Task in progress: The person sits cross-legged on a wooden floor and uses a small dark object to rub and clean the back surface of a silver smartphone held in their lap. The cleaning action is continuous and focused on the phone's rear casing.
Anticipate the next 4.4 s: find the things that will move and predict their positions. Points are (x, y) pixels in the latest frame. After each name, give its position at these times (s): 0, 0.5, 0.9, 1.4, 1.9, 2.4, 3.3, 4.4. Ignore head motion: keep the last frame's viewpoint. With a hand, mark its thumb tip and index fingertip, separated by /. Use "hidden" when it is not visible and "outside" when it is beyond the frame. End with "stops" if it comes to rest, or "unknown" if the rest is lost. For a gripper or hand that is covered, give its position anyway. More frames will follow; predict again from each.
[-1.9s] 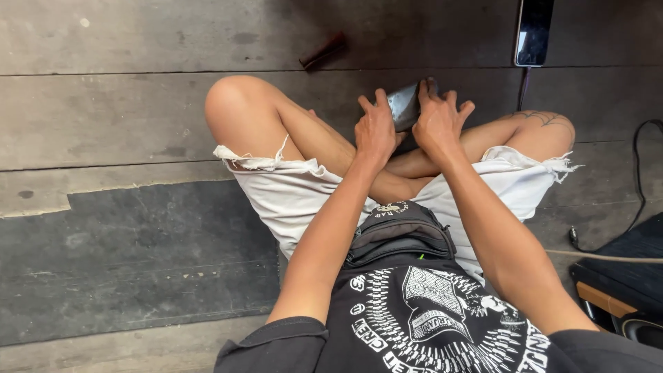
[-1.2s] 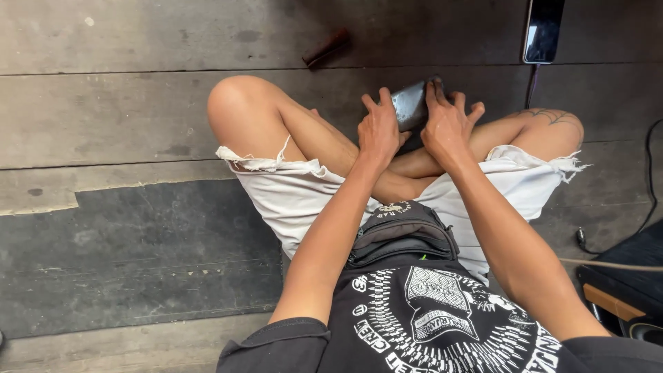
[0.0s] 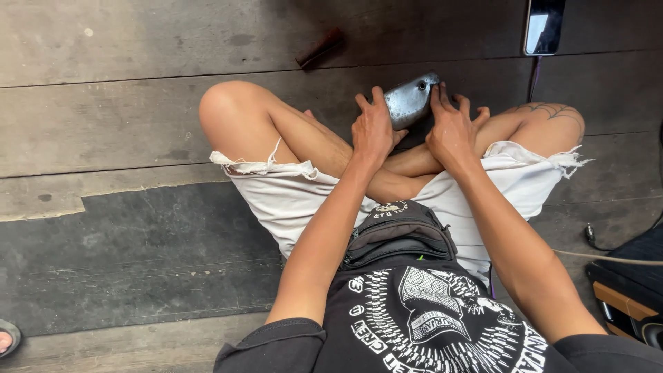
small dark abrasive pad: (438, 87) (438, 77) (434, 94) (404, 104) (411, 83) (406, 90) (402, 93) (434, 78)
left hand: (404, 133)/(378, 97) (402, 134)/(376, 97) (401, 134)/(374, 96) (386, 129)/(375, 98) (392, 134)/(375, 98) (397, 137)/(374, 97) (389, 135)/(375, 98) (400, 136)/(375, 99)
right hand: (444, 127)/(435, 89) (445, 115)/(437, 77) (438, 134)/(432, 94) (416, 146)/(403, 104) (427, 117)/(407, 81) (432, 122)/(403, 92) (420, 135)/(398, 96) (449, 117)/(432, 77)

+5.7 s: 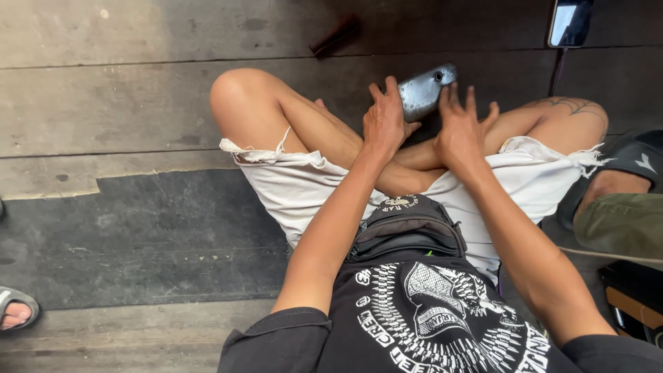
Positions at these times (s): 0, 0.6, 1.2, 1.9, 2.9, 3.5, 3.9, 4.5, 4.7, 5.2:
small dark abrasive pad: (449, 90) (438, 92) (440, 90) (441, 88) (415, 96) (448, 78) (451, 77) (424, 81) (435, 73) (445, 69)
right hand: (449, 134)/(444, 89) (447, 137)/(437, 94) (444, 137)/(439, 91) (440, 138)/(440, 90) (425, 144)/(414, 97) (450, 127)/(445, 79) (447, 121)/(451, 78) (427, 122)/(424, 81) (436, 117)/(434, 72) (446, 113)/(443, 69)

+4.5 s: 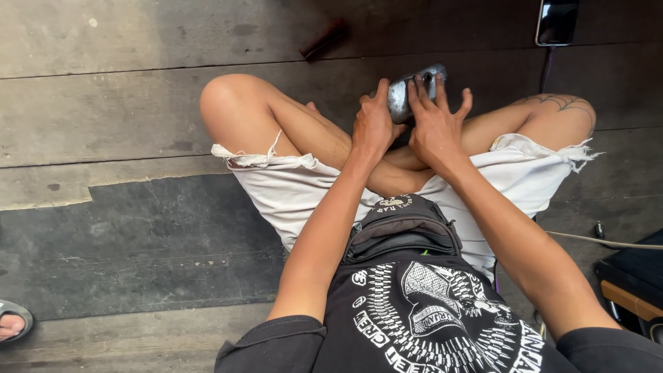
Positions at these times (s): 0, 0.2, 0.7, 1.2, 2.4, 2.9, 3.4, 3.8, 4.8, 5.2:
small dark abrasive pad: (413, 82) (424, 73) (434, 69) (433, 72) (421, 79) (435, 67) (407, 78) (405, 80) (408, 81) (444, 66)
right hand: (418, 123)/(413, 82) (427, 117)/(422, 73) (436, 113)/(432, 69) (431, 120)/(429, 72) (428, 122)/(419, 76) (445, 107)/(434, 66) (421, 122)/(407, 76) (424, 119)/(407, 78) (429, 125)/(406, 82) (451, 107)/(443, 65)

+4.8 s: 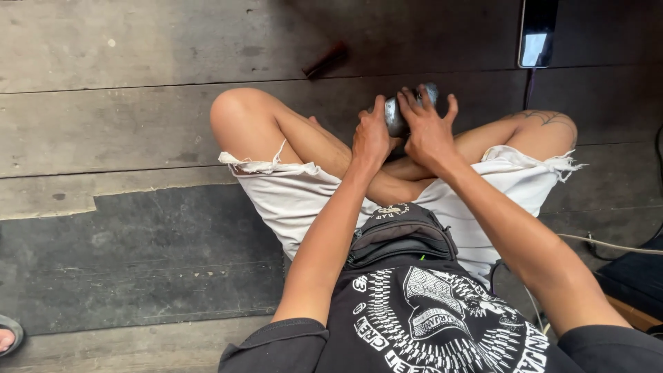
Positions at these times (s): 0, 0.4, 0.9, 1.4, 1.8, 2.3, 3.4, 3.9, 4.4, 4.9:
small dark abrasive pad: (402, 94) (434, 81) (420, 86) (398, 110) (412, 106) (414, 108) (432, 91) (429, 97) (433, 83) (429, 98)
right hand: (423, 135)/(400, 95) (443, 118)/(434, 80) (438, 122)/(416, 86) (419, 152)/(395, 110) (427, 150)/(410, 105) (418, 154)/(412, 109) (428, 138)/(432, 92) (424, 145)/(430, 99) (433, 126)/(434, 82) (424, 148)/(430, 101)

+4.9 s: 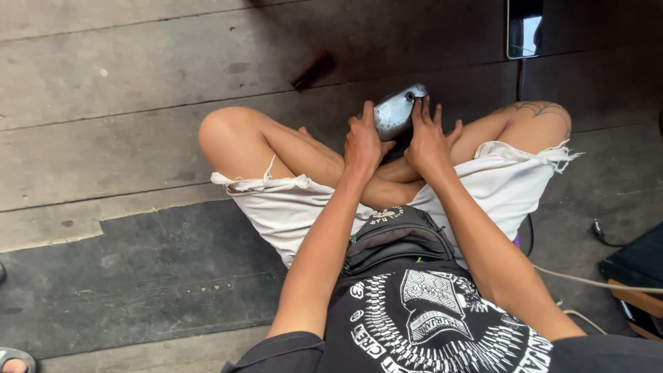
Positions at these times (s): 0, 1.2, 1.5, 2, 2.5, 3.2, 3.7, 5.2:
small dark abrasive pad: (421, 100) (427, 92) (426, 89) (422, 89) (421, 87) (427, 86) (422, 101) (426, 91)
right hand: (419, 151)/(422, 103) (426, 138)/(427, 94) (426, 137)/(426, 91) (423, 128)/(424, 88) (422, 126)/(422, 87) (433, 129)/(427, 85) (418, 143)/(421, 102) (420, 137)/(426, 93)

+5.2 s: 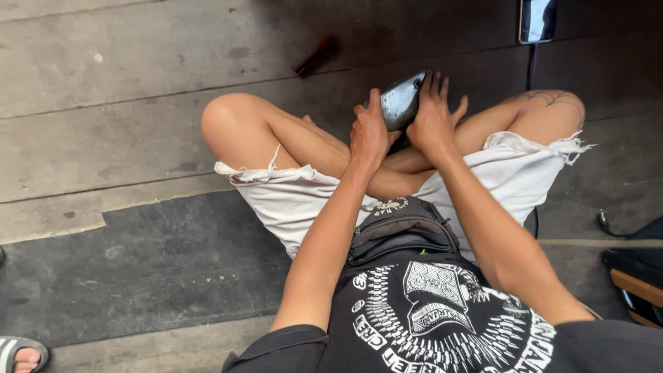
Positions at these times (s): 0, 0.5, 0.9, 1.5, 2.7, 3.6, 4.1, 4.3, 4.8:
small dark abrasive pad: (431, 77) (422, 100) (427, 90) (421, 100) (426, 90) (411, 106) stops
right hand: (424, 125)/(431, 79) (417, 149)/(421, 102) (422, 138)/(426, 92) (416, 149)/(420, 102) (423, 139)/(426, 91) (414, 122)/(405, 106) (413, 109)/(408, 107) (410, 113)/(402, 111) (419, 117)/(407, 110)

